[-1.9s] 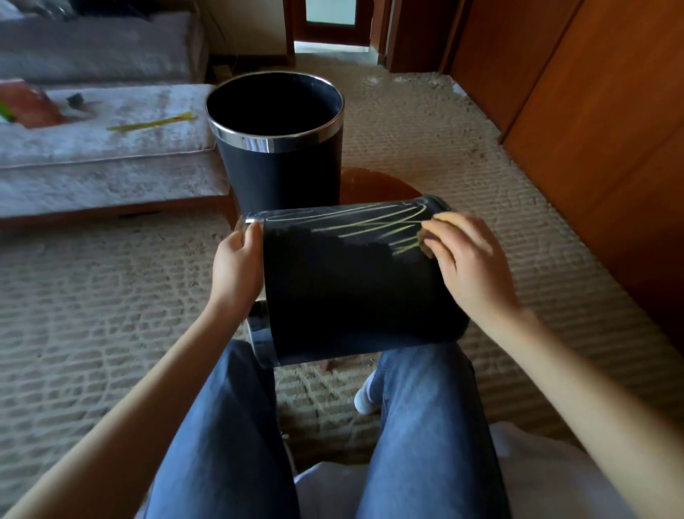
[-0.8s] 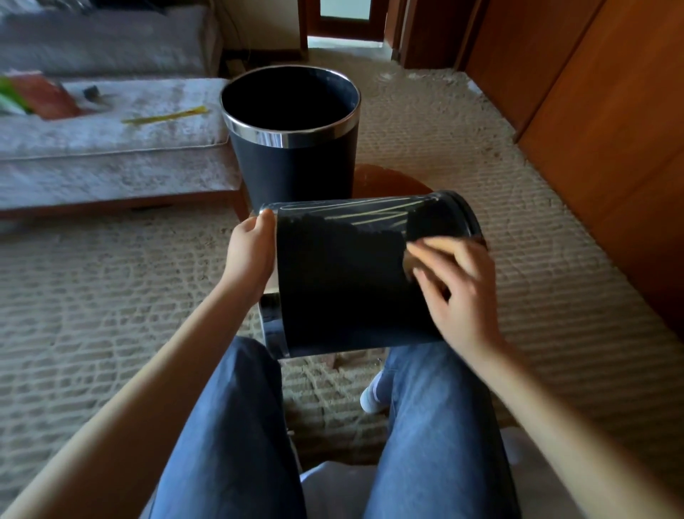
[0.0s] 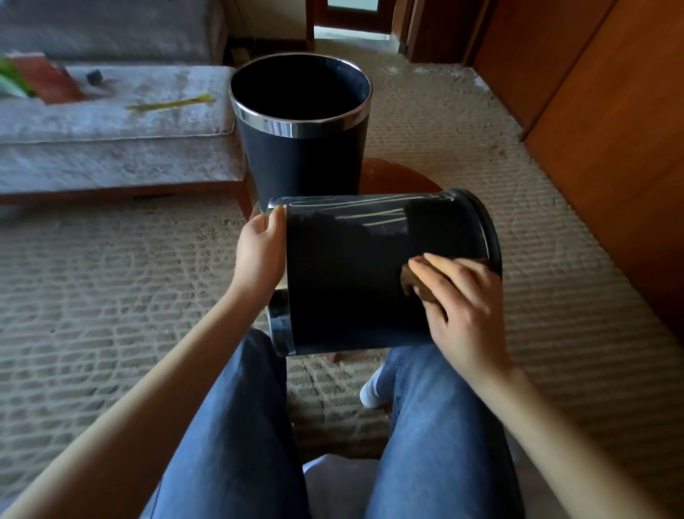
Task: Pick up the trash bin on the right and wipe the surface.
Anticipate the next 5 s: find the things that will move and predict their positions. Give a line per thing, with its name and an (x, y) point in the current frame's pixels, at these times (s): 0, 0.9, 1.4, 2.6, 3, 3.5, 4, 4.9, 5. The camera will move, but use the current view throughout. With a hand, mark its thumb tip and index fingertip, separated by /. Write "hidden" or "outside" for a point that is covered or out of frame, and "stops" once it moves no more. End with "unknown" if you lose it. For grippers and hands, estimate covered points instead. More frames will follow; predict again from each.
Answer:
black trash bin with chrome rim: (383, 273) (383, 291) (383, 285) (389, 279) (390, 278) (381, 282) (380, 297) stops
brown cleaning cloth: (415, 278) (368, 219) (364, 245) (354, 267) (308, 225) (454, 261) (462, 272) (434, 263) (404, 233)
left hand: (279, 202)/(286, 227) (276, 238)/(273, 271) (276, 228)/(279, 258) (275, 220)/(289, 249) (271, 217)/(285, 245) (264, 226)/(272, 244) (270, 221)/(283, 251) (265, 219)/(279, 249) (265, 222)/(277, 253)
right hand: (432, 288)/(418, 260) (396, 223)/(368, 208) (393, 246)/(363, 231) (349, 285)/(328, 284) (334, 225)/(304, 212) (482, 267)/(451, 246) (459, 275)/(450, 251) (414, 290)/(396, 253) (397, 234)/(385, 213)

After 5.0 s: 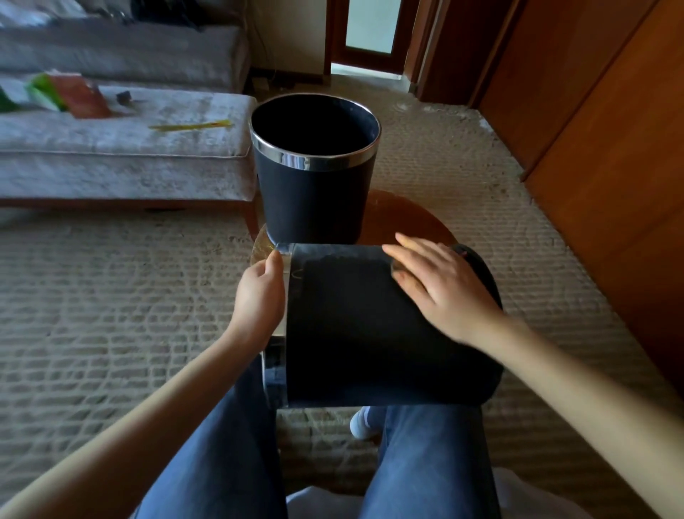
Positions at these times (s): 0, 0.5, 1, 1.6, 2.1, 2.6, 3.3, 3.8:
black trash bin with chrome rim: (382, 325) (384, 325) (385, 329) (386, 326) (391, 322) (388, 329) (376, 315) (384, 294)
brown cleaning cloth: (402, 266) (410, 279) (365, 239) (334, 251) (339, 285) (291, 237) (439, 269) (496, 234)
left hand: (272, 247)/(281, 277) (272, 246)/(285, 275) (271, 255)/(281, 286) (273, 248)/(283, 278) (270, 248)/(295, 274) (266, 252)/(291, 273) (292, 226)/(291, 231) (288, 238)/(313, 253)
right hand: (396, 268)/(386, 247) (388, 296)/(373, 272) (359, 233)/(364, 238) (338, 251)/(333, 230) (310, 342)/(287, 301) (294, 233)/(301, 237) (454, 248)/(453, 243) (511, 203)/(507, 202)

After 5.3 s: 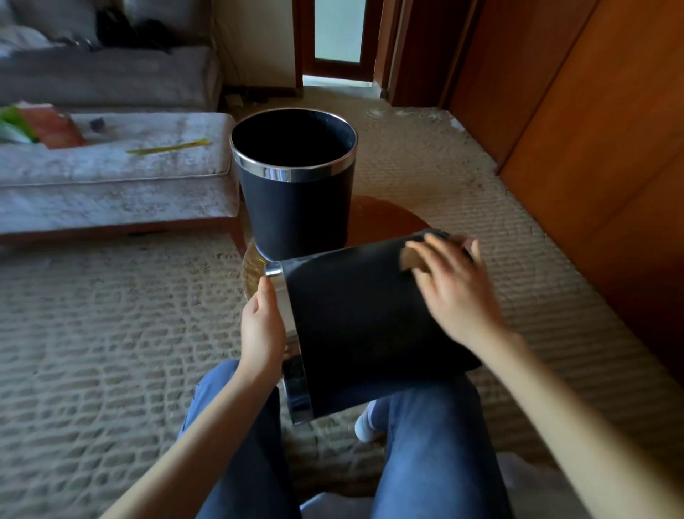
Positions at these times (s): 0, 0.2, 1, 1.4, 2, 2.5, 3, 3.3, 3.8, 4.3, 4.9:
black trash bin with chrome rim: (372, 324) (372, 329) (372, 331) (377, 331) (379, 309) (386, 314) (393, 324) (387, 328) (379, 326) (390, 329) (387, 328)
brown cleaning cloth: (417, 258) (449, 286) (460, 307) (428, 263) (429, 237) (348, 308) (362, 287) (370, 274) (446, 275) (343, 268) (370, 291)
left hand: (262, 278)/(284, 298) (272, 274)/(290, 280) (270, 265)/(285, 272) (269, 266)/(282, 276) (274, 262)/(299, 276) (272, 275)/(299, 292) (272, 305)/(301, 305) (274, 307)/(297, 324) (275, 254)/(291, 255) (270, 297)/(291, 310) (265, 287)/(289, 308)
right hand: (418, 275)/(412, 249) (454, 300)/(450, 268) (470, 316)/(469, 284) (438, 273)/(436, 244) (429, 236)/(440, 236) (345, 335)/(330, 296) (291, 265)/(287, 253) (379, 286)/(365, 261) (457, 292)/(453, 261) (280, 284)/(274, 265) (310, 312)/(302, 275)

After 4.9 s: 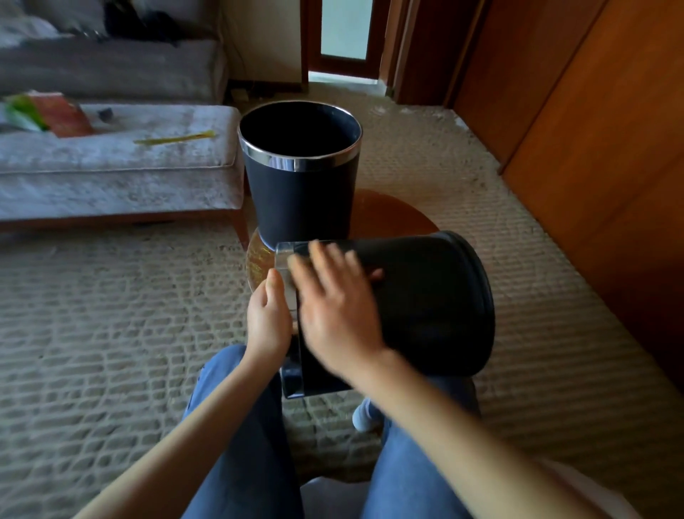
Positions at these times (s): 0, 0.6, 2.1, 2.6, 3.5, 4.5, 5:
black trash bin with chrome rim: (387, 312) (372, 311) (366, 307) (374, 305) (372, 313) (380, 282) (378, 290)
brown cleaning cloth: (372, 276) (457, 285) (339, 232) (343, 258) (344, 260) (478, 203) (464, 196)
left hand: (270, 270)/(293, 291) (274, 230)/(279, 235) (259, 292)/(270, 331) (259, 305)/(285, 339) (293, 257)/(290, 282) (393, 224)/(369, 219) (397, 214)/(372, 215)
right hand: (313, 295)/(306, 260) (461, 309)/(457, 274) (346, 227)/(332, 234) (292, 284)/(268, 262) (353, 265)/(336, 234) (479, 177)/(488, 171) (437, 183)/(429, 193)

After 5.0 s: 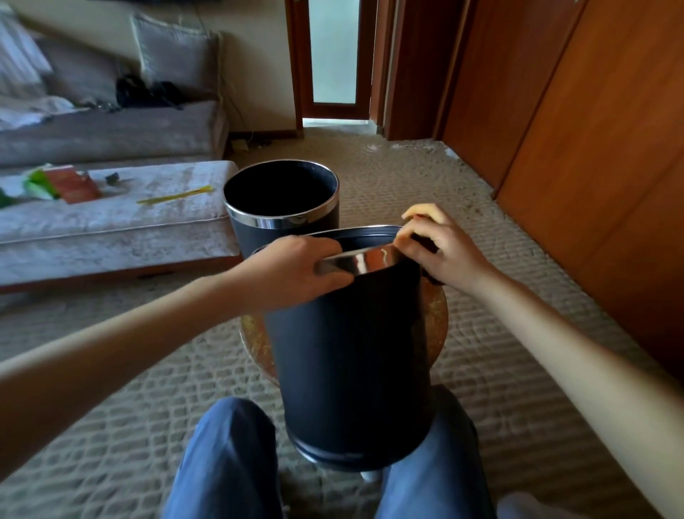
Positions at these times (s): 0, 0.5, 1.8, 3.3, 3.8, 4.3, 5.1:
black trash bin with chrome rim: (347, 348) (390, 362) (377, 329) (384, 334) (390, 325) (425, 313) (407, 302)
brown cleaning cloth: (425, 248) (434, 237) (388, 282) (320, 448) (433, 339) (508, 257) (439, 329)
left hand: (355, 277)/(335, 276) (378, 261)/(353, 270) (409, 217)/(367, 226) (420, 219)/(383, 229) (478, 231)/(436, 235) (443, 222)/(401, 222) (434, 201)/(394, 213)
right hand: (397, 240)/(395, 246) (393, 235)/(411, 250) (369, 299)/(361, 289) (341, 425)/(340, 440) (445, 353)/(438, 325) (509, 245)/(512, 227) (444, 336)/(440, 320)

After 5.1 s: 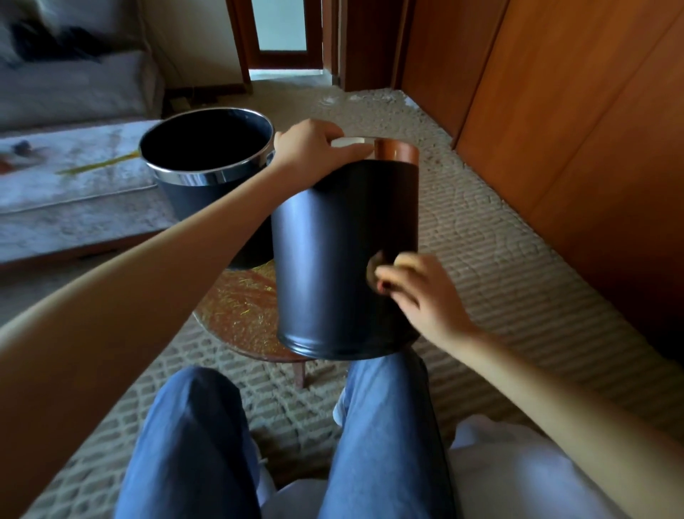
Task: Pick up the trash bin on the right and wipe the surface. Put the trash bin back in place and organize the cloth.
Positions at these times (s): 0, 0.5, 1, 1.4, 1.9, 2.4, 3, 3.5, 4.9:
black trash bin with chrome rim: (346, 249) (344, 249) (344, 262) (342, 264) (353, 262) (383, 138) (349, 150) (345, 161) (320, 167)
brown cleaning cloth: (379, 274) (372, 345) (409, 176) (360, 339) (368, 299) (378, 214) (361, 215) (368, 224) (289, 272)
left hand: (366, 139)/(323, 154) (363, 141)/(318, 156) (367, 148)/(327, 165) (357, 150)/(317, 166) (386, 164)/(353, 169) (417, 89)/(391, 98) (371, 125)/(355, 136) (361, 154)/(341, 166) (304, 200)/(296, 219)
right hand: (386, 280)/(380, 264) (382, 344)/(366, 335) (405, 178)/(404, 163) (370, 331)/(355, 327) (373, 308)/(364, 283) (393, 224)/(378, 198) (370, 209)/(359, 205) (363, 219)/(363, 207) (319, 261)/(327, 273)

